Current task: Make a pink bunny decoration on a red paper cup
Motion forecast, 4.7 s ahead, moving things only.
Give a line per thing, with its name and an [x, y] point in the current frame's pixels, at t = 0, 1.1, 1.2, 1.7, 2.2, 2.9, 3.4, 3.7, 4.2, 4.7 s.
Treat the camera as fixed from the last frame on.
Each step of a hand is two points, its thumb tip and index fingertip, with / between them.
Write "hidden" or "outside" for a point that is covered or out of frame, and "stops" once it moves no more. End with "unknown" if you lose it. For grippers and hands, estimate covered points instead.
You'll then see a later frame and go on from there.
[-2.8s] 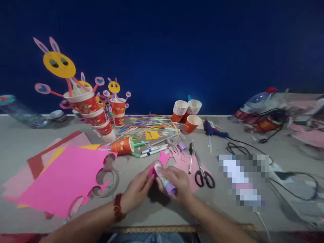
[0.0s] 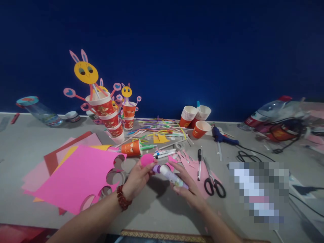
pink paper bunny face: [147, 160] [145, 162] [146, 161] [151, 165] [153, 167] [159, 171] [163, 168] [163, 174] [166, 179] [165, 177]
purple and white glue tube: [174, 178] [168, 177] [167, 175] [201, 144] [197, 144] stops
purple glue cap: [156, 169] [155, 169] [155, 167] [177, 157] [193, 150] stops
left hand: [154, 162]/[155, 157] [155, 166]/[150, 149] [155, 166]/[149, 148] [152, 166]/[153, 153] [154, 170]/[159, 156] [160, 183]/[157, 161] [155, 170]/[158, 164] [160, 173]/[158, 175] [164, 176]/[161, 180] [162, 174]/[159, 177]
right hand: [174, 185]/[169, 164] [167, 184]/[163, 178] [168, 182]/[169, 186] [193, 148]/[195, 148] [193, 153]/[200, 147] [153, 179]/[158, 178] [171, 171]/[172, 178] [171, 175]/[174, 181] [162, 152]/[159, 153] [160, 152]/[157, 153]

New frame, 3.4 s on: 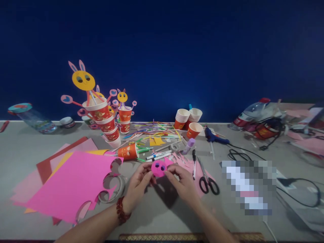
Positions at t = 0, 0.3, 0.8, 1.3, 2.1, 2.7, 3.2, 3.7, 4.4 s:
pink paper bunny face: [159, 168] [159, 174] [162, 179] [161, 177] [160, 176] [163, 181] [163, 181] [162, 184] [163, 184]
pink and blue paper ear: hidden hidden hidden hidden [154, 152] [158, 171] [159, 172] [163, 173] [164, 172]
left hand: [151, 171]/[154, 165] [156, 173]/[154, 176] [160, 177]/[157, 180] [158, 174]/[155, 178] [156, 173]/[156, 176] [159, 180]/[158, 183] [159, 178]/[156, 183] [161, 180]/[157, 184] [163, 180]/[157, 184]
right hand: [167, 171]/[168, 177] [167, 174]/[170, 181] [157, 154]/[155, 155] [156, 154]/[153, 154] [158, 154]/[155, 155] [160, 175]/[157, 173] [160, 170]/[162, 171] [163, 170]/[169, 171] [163, 173]/[169, 173]

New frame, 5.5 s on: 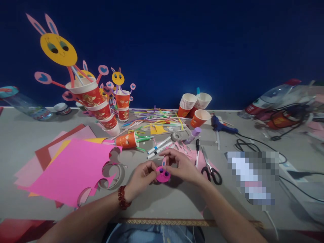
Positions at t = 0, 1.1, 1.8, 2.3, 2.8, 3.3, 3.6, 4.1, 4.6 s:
pink paper bunny face: [163, 175] [160, 174] [156, 169] [160, 169] [160, 168] stops
pink and blue paper ear: [165, 163] [161, 163] [155, 157] [158, 157] stops
pink and blue paper ear: hidden [156, 141] [164, 153] [166, 158] stops
left hand: [162, 170]/[156, 174] [157, 170]/[152, 175] [153, 165]/[149, 170] [158, 165]/[153, 170] stops
right hand: [162, 168]/[160, 157] [163, 143]/[160, 142] [164, 149]/[166, 148] [167, 157]/[172, 160] [166, 158]/[173, 160] [168, 157]/[173, 160] [167, 158]/[172, 160] [165, 161]/[168, 159] [165, 161]/[166, 157]

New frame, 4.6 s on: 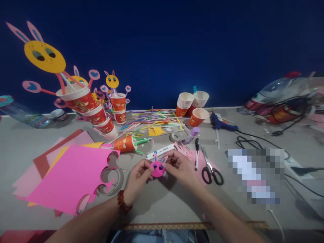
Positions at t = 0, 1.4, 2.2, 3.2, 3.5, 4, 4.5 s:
pink and blue paper ear: [155, 157] [155, 157] [153, 156] [150, 154] stops
pink and blue paper ear: [164, 160] [163, 160] [162, 158] [158, 156] [160, 156] [159, 153] [158, 153]
left hand: [154, 167]/[151, 172] [154, 166]/[151, 171] [152, 164]/[149, 169] [150, 163]/[149, 168] [147, 162]/[147, 167] [151, 163]/[148, 167] [150, 163]/[148, 168]
right hand: [163, 164]/[164, 159] [160, 163]/[164, 165] [172, 151]/[173, 162] [161, 163]/[164, 170] [162, 162]/[167, 169] [162, 160]/[166, 167] [165, 158]/[169, 167]

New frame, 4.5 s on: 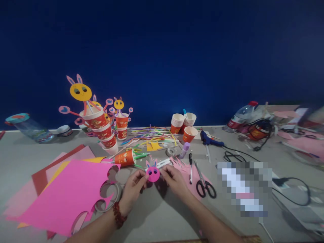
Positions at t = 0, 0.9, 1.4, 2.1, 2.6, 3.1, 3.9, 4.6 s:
pink paper bunny face: [153, 174] [150, 174] [152, 175] [160, 187] [158, 191] stops
pink and blue paper ear: [148, 164] [145, 164] [147, 164] [158, 178] [154, 180] stops
pink and blue paper ear: [155, 164] [153, 162] [154, 163] [165, 179] [160, 180] stops
left hand: [149, 174]/[147, 180] [147, 173]/[144, 180] [148, 174]/[146, 181] [155, 186]/[155, 192] [151, 189]/[150, 195] stops
right hand: [161, 170]/[165, 178] [170, 176]/[169, 179] unknown

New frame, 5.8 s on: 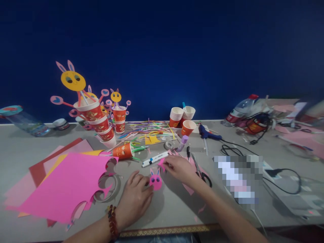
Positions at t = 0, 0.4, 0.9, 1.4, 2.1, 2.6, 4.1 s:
white marker with blue band: [159, 157] [159, 157] [153, 159] [146, 156] [171, 200] [182, 176] [164, 174]
white marker cap: [146, 163] [146, 163] [145, 159] [141, 157] [144, 184] [147, 208] [151, 207]
left hand: [150, 192]/[156, 190] [148, 186]/[153, 186] [145, 180]/[149, 182] [142, 177]/[143, 165] [160, 210]/[156, 209] [152, 210]/[145, 209] [152, 207]/[151, 204]
right hand: [165, 164]/[165, 167] [155, 158]/[153, 158] [156, 157]/[154, 154] [152, 157]/[149, 156] [156, 201]/[165, 209] [178, 174]/[182, 179] [165, 185]/[164, 188]

